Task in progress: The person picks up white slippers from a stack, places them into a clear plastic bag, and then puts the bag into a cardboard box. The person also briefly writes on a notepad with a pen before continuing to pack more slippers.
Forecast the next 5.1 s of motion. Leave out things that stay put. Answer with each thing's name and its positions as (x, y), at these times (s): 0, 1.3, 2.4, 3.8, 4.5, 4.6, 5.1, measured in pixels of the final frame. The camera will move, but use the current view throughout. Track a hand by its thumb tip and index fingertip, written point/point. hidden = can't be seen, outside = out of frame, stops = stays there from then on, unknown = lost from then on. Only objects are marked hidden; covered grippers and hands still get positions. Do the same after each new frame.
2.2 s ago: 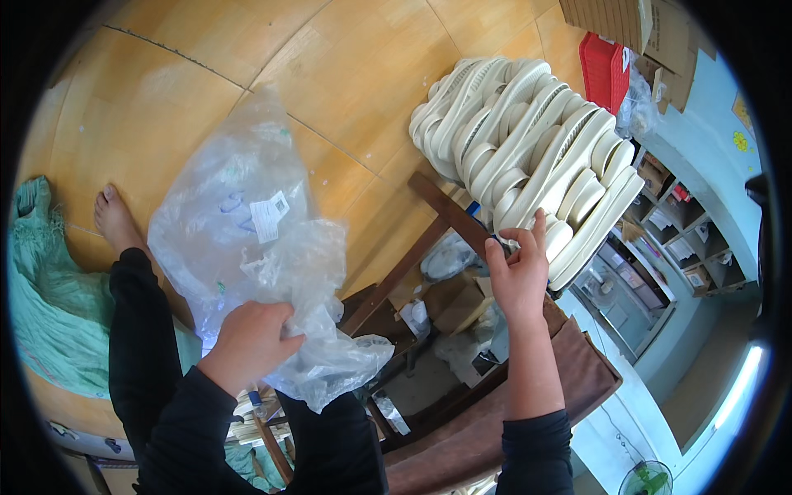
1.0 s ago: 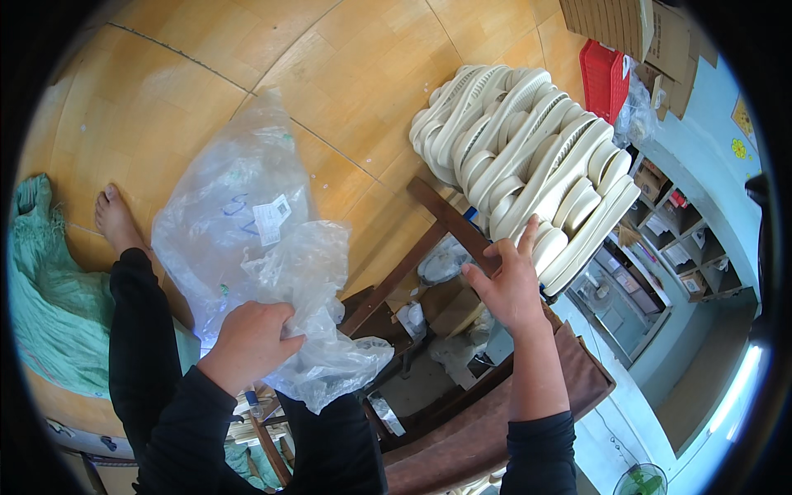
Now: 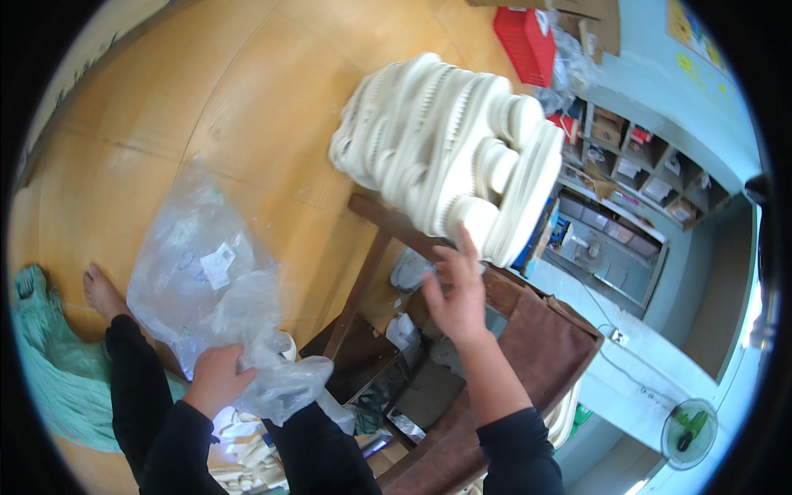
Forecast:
clear plastic bag: (266, 356) (84, 434) (400, 385) (113, 424) hidden hidden hidden
right hand: (428, 277)/(438, 253) (340, 494)/(339, 472) (418, 385)/(420, 359) (117, 455)/(45, 357) unknown

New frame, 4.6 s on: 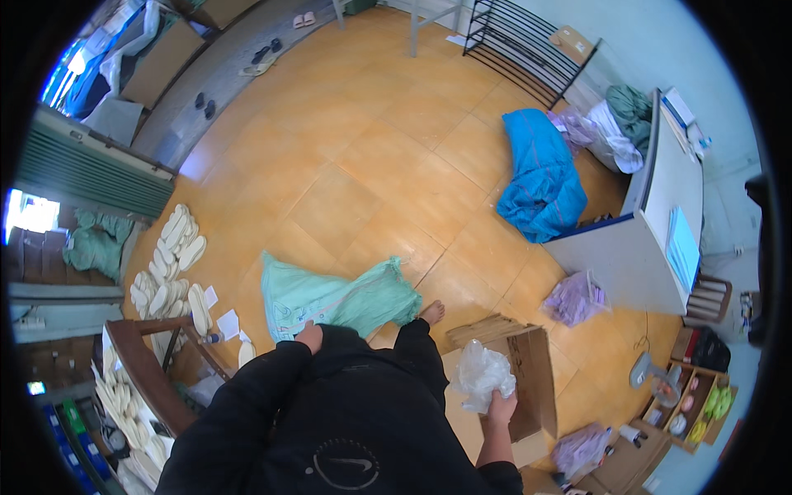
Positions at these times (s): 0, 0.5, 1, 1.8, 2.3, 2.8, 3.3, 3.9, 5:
clear plastic bag: (484, 375) (518, 293) (531, 260) (461, 88) (381, 15) outside outside outside outside
pink pen: hidden hidden hidden hidden (284, 41) outside outside outside outside
left hand: (320, 332)/(317, 332) (349, 288)/(349, 287) (369, 237)/(369, 244) (324, 154)/(325, 163) (272, 46)/(272, 48) outside outside outside outside
right hand: (495, 391)/(504, 381) (531, 301)/(534, 290) (542, 268)/(548, 259) (472, 85)/(471, 81) (390, 10)/(390, 6) (307, 0)/(307, 1) outside outside outside

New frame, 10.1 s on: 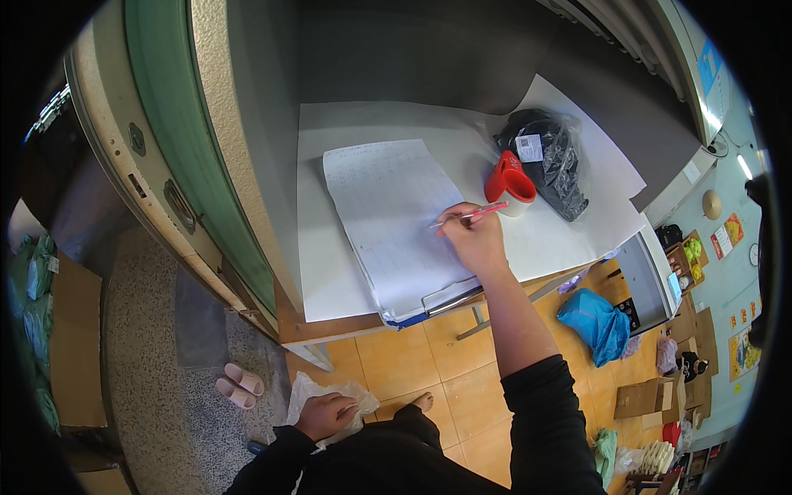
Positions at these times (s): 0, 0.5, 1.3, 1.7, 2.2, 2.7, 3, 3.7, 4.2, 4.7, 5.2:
clear plastic bag: (330, 402) (331, 402) (331, 403) (332, 403) (333, 404) (339, 410) (349, 413) (536, 459) (595, 449) (646, 448) (661, 442)
pink pen: (470, 215) (470, 214) (472, 214) (471, 215) (469, 215) (486, 211) (572, 288) outside outside hidden hidden
left hand: (355, 411)/(353, 403) (354, 411)/(353, 403) (354, 411)/(353, 404) (354, 411)/(353, 404) (357, 411)/(354, 404) (363, 418)/(362, 411) (378, 421)/(377, 414) (538, 475)/(537, 470) (595, 461)/(593, 459) (662, 426)/(654, 434) (675, 411)/(671, 425)
right hand: (445, 222)/(441, 222) (446, 219)/(442, 220) (446, 219)/(442, 220) (446, 219)/(441, 218) (444, 220)/(439, 221) (470, 208)/(460, 210) (570, 280)/(554, 261) outside outside outside outside

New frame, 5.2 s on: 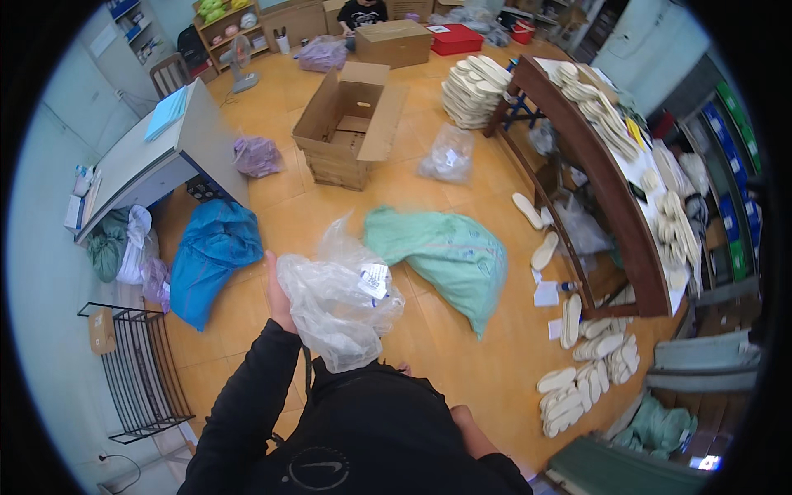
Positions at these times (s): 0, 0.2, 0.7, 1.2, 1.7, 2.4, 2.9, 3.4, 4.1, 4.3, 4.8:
clear plastic bag: (342, 301) (350, 246) (380, 168) (421, 125) (385, 123) (357, 92) hidden hidden (469, 55) (480, 55) (483, 53)
pink pen: hidden hidden (519, 219) (437, 107) (399, 123) hidden hidden hidden hidden hidden hidden
left hand: (266, 252)/(302, 263) (299, 204)/(325, 212) (397, 147)/(393, 153) (431, 114)/(428, 116) (400, 122)/(393, 126) (389, 101)/(380, 105) (367, 133)/(361, 137) (390, 115)/(383, 119) (470, 41)/(463, 47) (471, 36)/(468, 43) (466, 42)/(467, 47)
right hand: (439, 413)/(447, 418) (453, 374)/(459, 382) (518, 233)/(525, 242) (434, 113)/(432, 119) (530, 187)/(532, 194) (483, 118)/(484, 124) (478, 109)/(479, 115) (480, 152)/(479, 163) (483, 62)/(483, 67) (479, 53)/(480, 55) (492, 49)/(498, 50)

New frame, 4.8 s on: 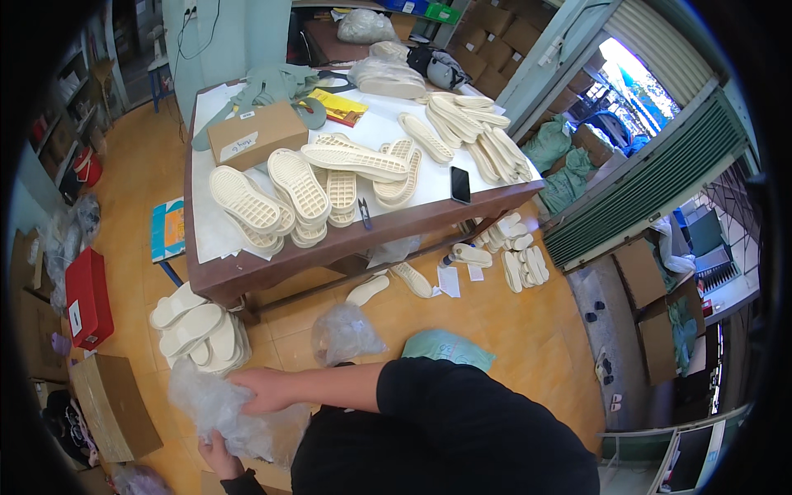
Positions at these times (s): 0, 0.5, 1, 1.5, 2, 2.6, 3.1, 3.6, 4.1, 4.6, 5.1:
clear plastic bag: (235, 411) (230, 438) (221, 486) (224, 490) (233, 480) (266, 422) (255, 435) (302, 410) (323, 410) (318, 410) (327, 411)
white slipper sole: (191, 328) (191, 328) (191, 328) (191, 328) (191, 328) (191, 328) (191, 328) (191, 328) (186, 334) (223, 338) (218, 353)
left hand: (206, 429)/(206, 419) (193, 480)/(189, 476) outside outside outside (265, 451)/(271, 448) (284, 441)/(276, 443) (328, 439)/(325, 436) (364, 414)/(357, 424) (357, 416)/(351, 430) (357, 415)/(351, 429)
right hand: (244, 410)/(229, 388) (274, 388)/(265, 375) (221, 446)/(204, 431) (216, 467)/(213, 467) (223, 451)/(214, 449) (293, 458)/(289, 453) (274, 416)/(282, 416) (252, 371)/(243, 360) (198, 332)/(178, 314) (228, 350)/(217, 322) (222, 359)/(212, 335)

